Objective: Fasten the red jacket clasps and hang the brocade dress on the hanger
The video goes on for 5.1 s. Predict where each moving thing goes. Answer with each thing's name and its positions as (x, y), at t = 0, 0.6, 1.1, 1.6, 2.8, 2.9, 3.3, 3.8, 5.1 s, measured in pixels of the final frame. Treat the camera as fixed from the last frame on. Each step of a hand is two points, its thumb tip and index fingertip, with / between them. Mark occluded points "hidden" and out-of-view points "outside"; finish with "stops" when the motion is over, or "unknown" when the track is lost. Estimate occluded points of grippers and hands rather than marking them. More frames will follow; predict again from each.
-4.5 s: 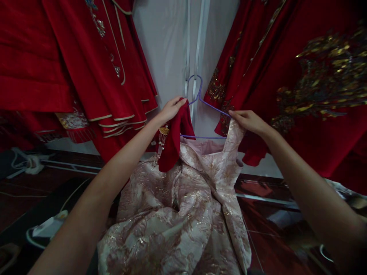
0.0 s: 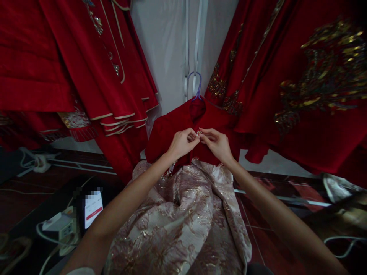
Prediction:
red jacket with clasps: (194, 125) (195, 124) (194, 123) (194, 129) (193, 130) (192, 131) (191, 133) stops
left hand: (199, 139)/(198, 138) (199, 139)/(198, 139) (198, 134)/(198, 135) (196, 143)/(202, 146) (193, 152)/(195, 146) (188, 150)/(189, 143) (180, 147)/(180, 146) (177, 149)/(176, 147) (180, 149)/(179, 146)
right hand: (201, 136)/(199, 130) (201, 137)/(200, 130) (201, 140)/(199, 126) (214, 157)/(212, 142) (195, 146)/(190, 139) (192, 150)/(189, 143) (182, 151)/(185, 147) (182, 149)/(185, 145) (182, 147)/(184, 147)

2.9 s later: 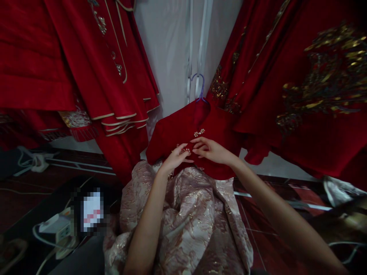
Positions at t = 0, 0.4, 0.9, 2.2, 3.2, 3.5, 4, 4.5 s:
red jacket with clasps: (195, 132) (194, 135) (194, 136) (193, 135) (195, 138) stops
left hand: (191, 152)/(192, 145) (181, 148)/(181, 147) (179, 151)/(178, 148) (181, 150)/(181, 148) (179, 170)/(176, 168) (182, 169)/(180, 167) (184, 167)/(182, 169) (183, 171)/(183, 170)
right hand: (194, 151)/(191, 144) (184, 152)/(187, 148) (183, 150)/(187, 147) (184, 149)/(186, 148) (199, 164)/(199, 161) (197, 170)/(197, 166) (190, 170)/(190, 168) (187, 167)/(187, 167)

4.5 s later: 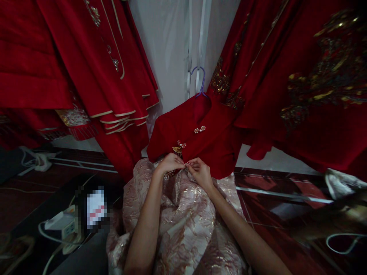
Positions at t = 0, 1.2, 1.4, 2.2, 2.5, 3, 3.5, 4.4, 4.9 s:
red jacket with clasps: (194, 136) (194, 136) (194, 136) (194, 136) (193, 136) (194, 135) (204, 137) (207, 139) (203, 135)
left hand: (185, 168)/(185, 166) (187, 169)/(183, 164) (186, 166)/(184, 165) (179, 145)/(182, 146) (180, 145)/(182, 146) (187, 144)/(188, 150) (206, 132)/(204, 131) (207, 131)/(205, 129) (197, 136)/(193, 135)
right hand: (189, 164)/(189, 163) (188, 166)/(191, 164) (188, 166)/(191, 164) (193, 176)/(195, 173) (192, 177)/(194, 173) (199, 178)/(200, 174) (225, 182)/(225, 177) (222, 180)/(222, 175) (206, 130)/(204, 121)

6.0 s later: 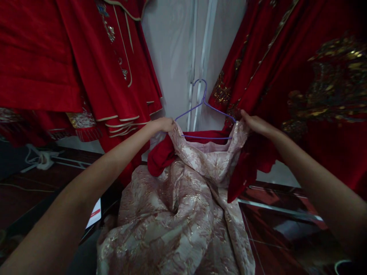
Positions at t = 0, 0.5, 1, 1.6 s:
left hand: (174, 127)/(170, 125) (166, 128)/(161, 129) (186, 144)/(187, 144) (195, 149)/(196, 151)
right hand: (240, 113)/(238, 125) (245, 121)/(246, 122) (242, 145)/(241, 146) (271, 135)/(269, 134)

